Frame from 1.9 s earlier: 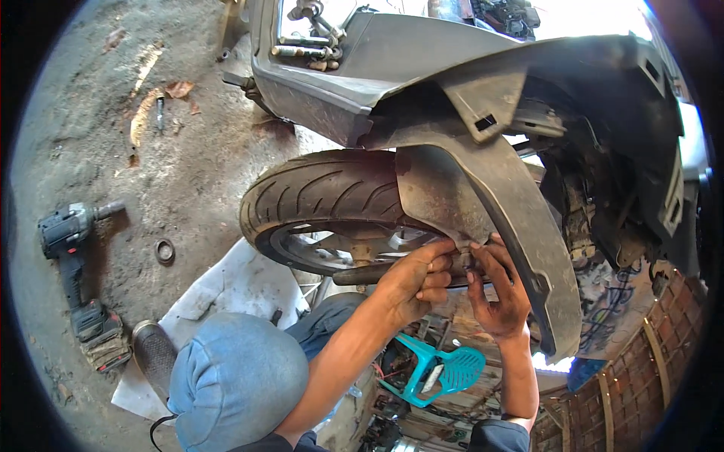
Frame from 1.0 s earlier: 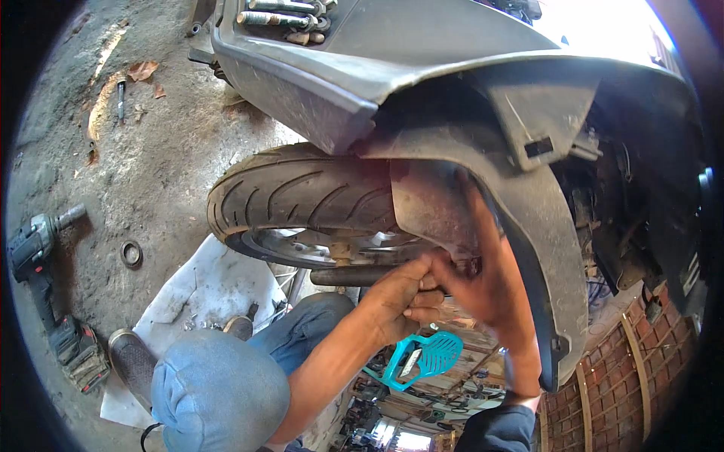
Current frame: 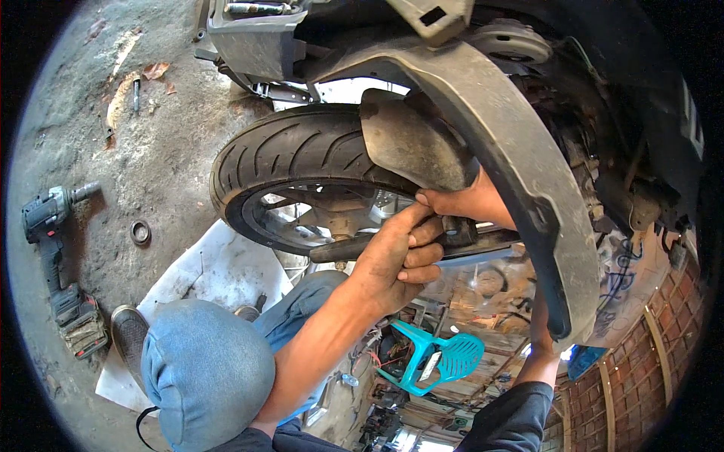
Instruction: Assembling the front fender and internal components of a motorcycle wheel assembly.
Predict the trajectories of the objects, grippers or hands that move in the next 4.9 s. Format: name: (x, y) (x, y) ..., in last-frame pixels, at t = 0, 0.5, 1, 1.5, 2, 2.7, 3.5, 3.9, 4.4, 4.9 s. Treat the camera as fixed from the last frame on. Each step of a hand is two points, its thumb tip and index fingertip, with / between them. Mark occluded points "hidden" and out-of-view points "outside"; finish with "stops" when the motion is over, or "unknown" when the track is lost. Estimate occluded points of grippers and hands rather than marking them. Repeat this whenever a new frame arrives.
dusty black inner fender: (414, 145) (425, 154) (395, 159) stops
left hand: (427, 198)/(423, 220) (396, 196)/(404, 209) (413, 193)/(417, 197) (423, 194)/(411, 182) (413, 196)/(412, 191) (401, 196)/(412, 189) (397, 201)/(393, 179) (409, 197)/(405, 182) (415, 202)/(401, 173) (405, 201)/(405, 179)
right hand: (449, 208)/(446, 138) (455, 196)/(433, 115) (446, 215)/(456, 170) (475, 248)/(485, 233) (459, 239)/(472, 227) (460, 239)/(470, 226) (461, 233)/(472, 223) (462, 232)/(472, 221) (460, 231)/(471, 220) (458, 231)/(470, 215)

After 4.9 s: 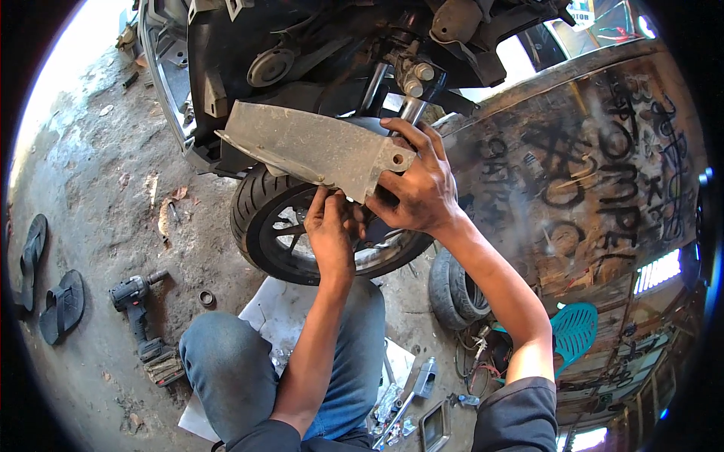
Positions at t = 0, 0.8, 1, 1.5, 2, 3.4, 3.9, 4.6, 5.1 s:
left hand: (334, 190)/(340, 177) (336, 197)/(336, 178) (335, 196)/(335, 177) (337, 197)/(338, 178) (336, 194)/(341, 179) (334, 192)/(339, 175) (338, 195)/(338, 177) (338, 177)/(339, 178) (324, 171)/(323, 177)
right hand: (376, 186)/(367, 168) (376, 188)/(367, 169) (375, 188)/(365, 169) (375, 186)/(369, 168) (375, 186)/(368, 169) (376, 185)/(369, 167) (375, 185)/(369, 168) (377, 193)/(374, 173) (323, 212)/(316, 196)

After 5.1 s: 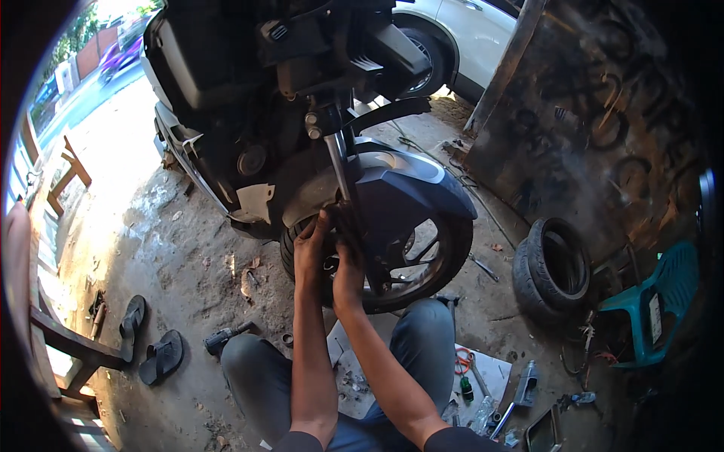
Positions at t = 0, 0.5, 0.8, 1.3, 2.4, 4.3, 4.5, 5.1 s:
left hand: (319, 214)/(331, 218) (313, 217)/(323, 224) (321, 221)/(330, 232) (317, 222)/(327, 233) (297, 220)/(310, 218) (280, 222)/(300, 212) (288, 223)/(306, 210) (323, 206)/(319, 194)
right hand: (339, 245)/(335, 235) (332, 233)/(324, 224) (339, 240)/(331, 229) (343, 237)/(328, 227) (341, 230)/(326, 239) (337, 238)/(321, 230) (337, 234)/(321, 224) (352, 286)/(330, 288)

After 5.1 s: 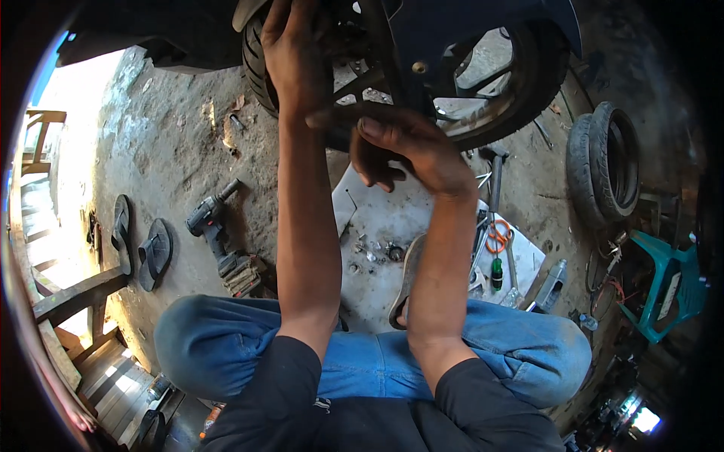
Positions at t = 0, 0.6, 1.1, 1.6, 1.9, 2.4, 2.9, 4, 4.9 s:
small metal fastener: hidden hidden hidden (359, 226) (358, 222) (427, 133) (441, 113) hidden hidden
left hand: outside outside outside (313, 3)/outside outside outside (295, 1)/outside (293, 13)/outside (308, 15)/(277, 6)
right hand: (369, 121)/(328, 124) (445, 224)/(446, 211) (364, 242)/(356, 233) (361, 234)/(359, 223) (360, 225)/(358, 217) (435, 131)/(430, 140) (456, 109)/(444, 107) (425, 18)/(413, 4) (417, 25)/(408, 4)

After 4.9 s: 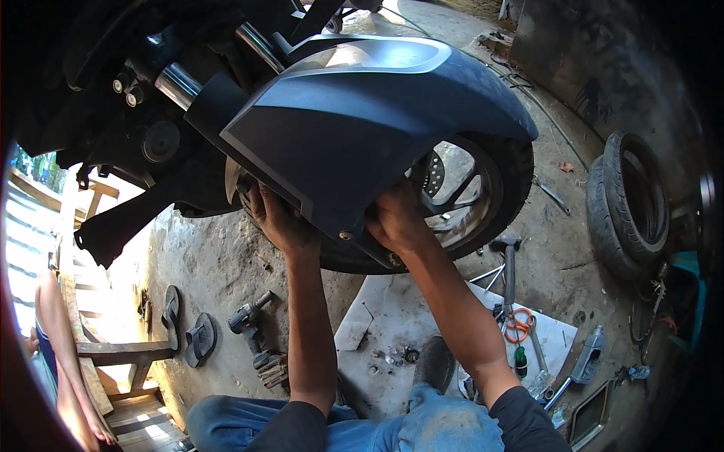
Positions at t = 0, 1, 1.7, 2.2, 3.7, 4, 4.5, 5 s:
left hand: (281, 179)/(263, 165) (256, 182)/(264, 163) (257, 182)/(261, 162) (257, 180)/(260, 159) (289, 190)/(253, 169) unknown
right hand: (356, 178)/(348, 157) (365, 187)/(360, 150) (390, 185)/(381, 146) (394, 171)/(371, 141) (345, 157)/(316, 140) (307, 191)/(292, 164) (332, 170)/(300, 143) (318, 186)/(299, 172)

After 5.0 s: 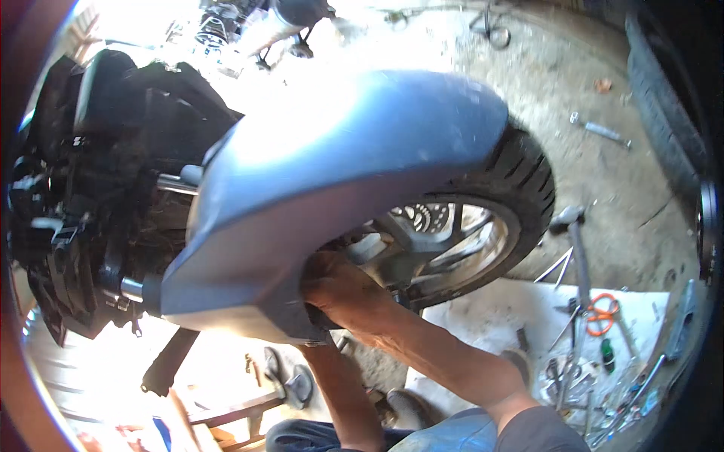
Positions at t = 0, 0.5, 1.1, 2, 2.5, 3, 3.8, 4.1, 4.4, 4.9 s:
right hand: (279, 299)/(264, 287) (312, 244)/(303, 237) (306, 238)/(301, 229) (322, 221)/(311, 228) (325, 220)/(316, 221) (354, 199)/(340, 208) (342, 187)/(324, 203) (356, 183)/(333, 200) (348, 191)/(323, 211) (335, 201)/(313, 217)

